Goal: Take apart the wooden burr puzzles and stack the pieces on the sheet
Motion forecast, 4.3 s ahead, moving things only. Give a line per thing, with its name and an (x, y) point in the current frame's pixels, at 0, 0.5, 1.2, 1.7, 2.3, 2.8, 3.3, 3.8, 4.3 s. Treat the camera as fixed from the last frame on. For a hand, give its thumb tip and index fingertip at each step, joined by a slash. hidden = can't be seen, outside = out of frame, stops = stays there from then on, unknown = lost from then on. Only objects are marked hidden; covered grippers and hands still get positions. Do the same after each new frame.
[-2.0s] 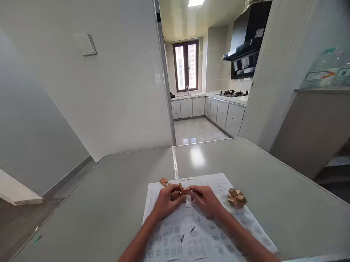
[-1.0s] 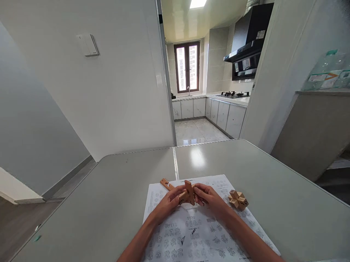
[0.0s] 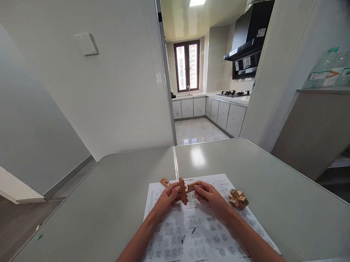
flat brown wooden piece with slot: (183, 191) (177, 190) (175, 189) (172, 190) (170, 185) (160, 183) (165, 187) (166, 188) (170, 192)
flat brown notched wooden piece: (166, 183) (166, 183) (166, 183) (166, 183) (166, 183) (166, 183) (172, 187) (172, 186) (174, 189)
flat brown notched wooden piece: (191, 188) (187, 189) (185, 190) (184, 191) (188, 183) (188, 184) (187, 186) (186, 189) (185, 192)
left hand: (178, 189)/(186, 183) (176, 186)/(181, 184) (174, 183)/(180, 187) (172, 182)/(175, 188) (170, 179)/(168, 175) (164, 183)/(163, 177) (171, 186)/(169, 185) (173, 187)/(168, 181) (180, 195)/(174, 180)
right hand: (195, 186)/(190, 189) (193, 188)/(193, 192) (193, 189)/(195, 196) (191, 189)/(194, 197) (195, 184)/(200, 193) (195, 184)/(199, 193) (193, 186)/(199, 195) (191, 189)/(195, 196) (190, 196)/(191, 196)

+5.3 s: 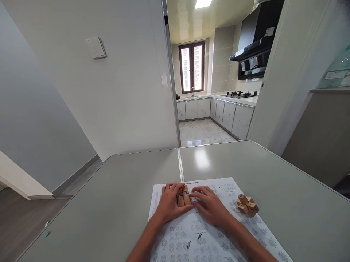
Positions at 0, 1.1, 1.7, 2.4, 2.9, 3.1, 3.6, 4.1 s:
flat brown wooden piece with slot: (180, 198) (168, 195) stops
flat brown notched wooden piece: (184, 196) (174, 192) stops
flat brown notched wooden piece: (188, 195) (179, 189) stops
chunky light wooden burr puzzle: (247, 205) (247, 205) (247, 205) (240, 203) (234, 202) (221, 204) (204, 215) (202, 214)
left hand: (192, 207)/(188, 187) (188, 210)/(186, 217) (188, 214)/(184, 220) (188, 213)/(185, 219) (188, 213)/(186, 219) (194, 211)/(189, 216) (206, 234)/(207, 201) (209, 233)/(206, 202)
right hand: (196, 202)/(189, 197) (197, 199)/(192, 198) (228, 211)/(225, 202) (234, 206)/(233, 201) (231, 207)/(232, 208) (224, 207)/(221, 211) (213, 212)/(210, 211) (212, 215)/(208, 215)

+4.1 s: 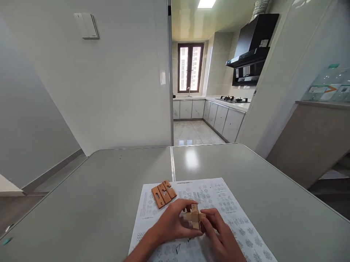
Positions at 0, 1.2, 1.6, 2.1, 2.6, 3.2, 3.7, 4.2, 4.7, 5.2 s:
chunky light wooden burr puzzle: (194, 217) (194, 206) (198, 210) (195, 212) (196, 217) (195, 216) (195, 217) (194, 216) (193, 215) (194, 218)
left hand: (201, 238)/(199, 205) (198, 222)/(193, 197) (204, 239)/(200, 199) (203, 233)/(198, 204) (205, 239)/(199, 210) (207, 240)/(199, 209) (201, 224)/(196, 222) (198, 219)/(198, 217) (204, 229)/(202, 210) (198, 210)/(204, 209)
right hand: (205, 219)/(200, 218) (206, 216)/(205, 214) (202, 221)/(200, 227) (202, 223)/(200, 229) (204, 222)/(201, 221) (204, 221)/(202, 223) (204, 228)/(197, 223) (203, 227)/(201, 221) (198, 228)/(199, 211) (197, 231)/(196, 212)

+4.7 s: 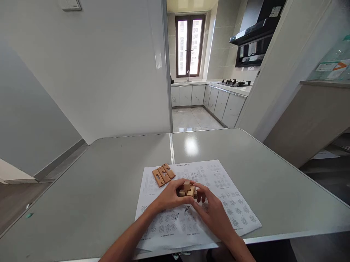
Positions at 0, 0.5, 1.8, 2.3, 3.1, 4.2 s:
chunky light wooden burr puzzle: (188, 191) (189, 193) (192, 189) (188, 185) (191, 190) (198, 193)
left hand: (197, 200)/(196, 187) (192, 186)/(198, 185) (191, 184)/(190, 186) (185, 176)/(185, 179) (188, 181)/(186, 180) (194, 199)/(186, 193)
right hand: (192, 200)/(193, 187) (191, 202)/(191, 188) (199, 195)/(202, 184) (198, 193)/(203, 182) (196, 196)/(195, 188) (208, 188)/(206, 191)

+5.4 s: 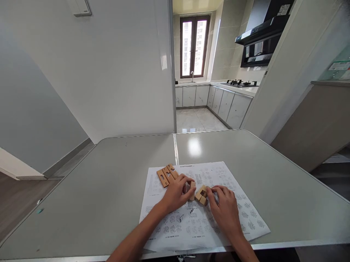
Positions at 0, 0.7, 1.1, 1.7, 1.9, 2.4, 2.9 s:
chunky light wooden burr puzzle: (199, 194) (198, 194) (196, 194) (195, 195) (193, 193) (186, 182) (187, 181)
left hand: (196, 189)/(197, 184) (197, 191)/(197, 186) (204, 214)/(200, 183) (201, 207)/(200, 187) (201, 203)/(198, 186) (193, 188)/(188, 175) (192, 189)/(188, 175)
right hand: (209, 190)/(209, 193) (207, 190)/(207, 189) (204, 194)/(201, 188) (204, 195)/(201, 191) stops

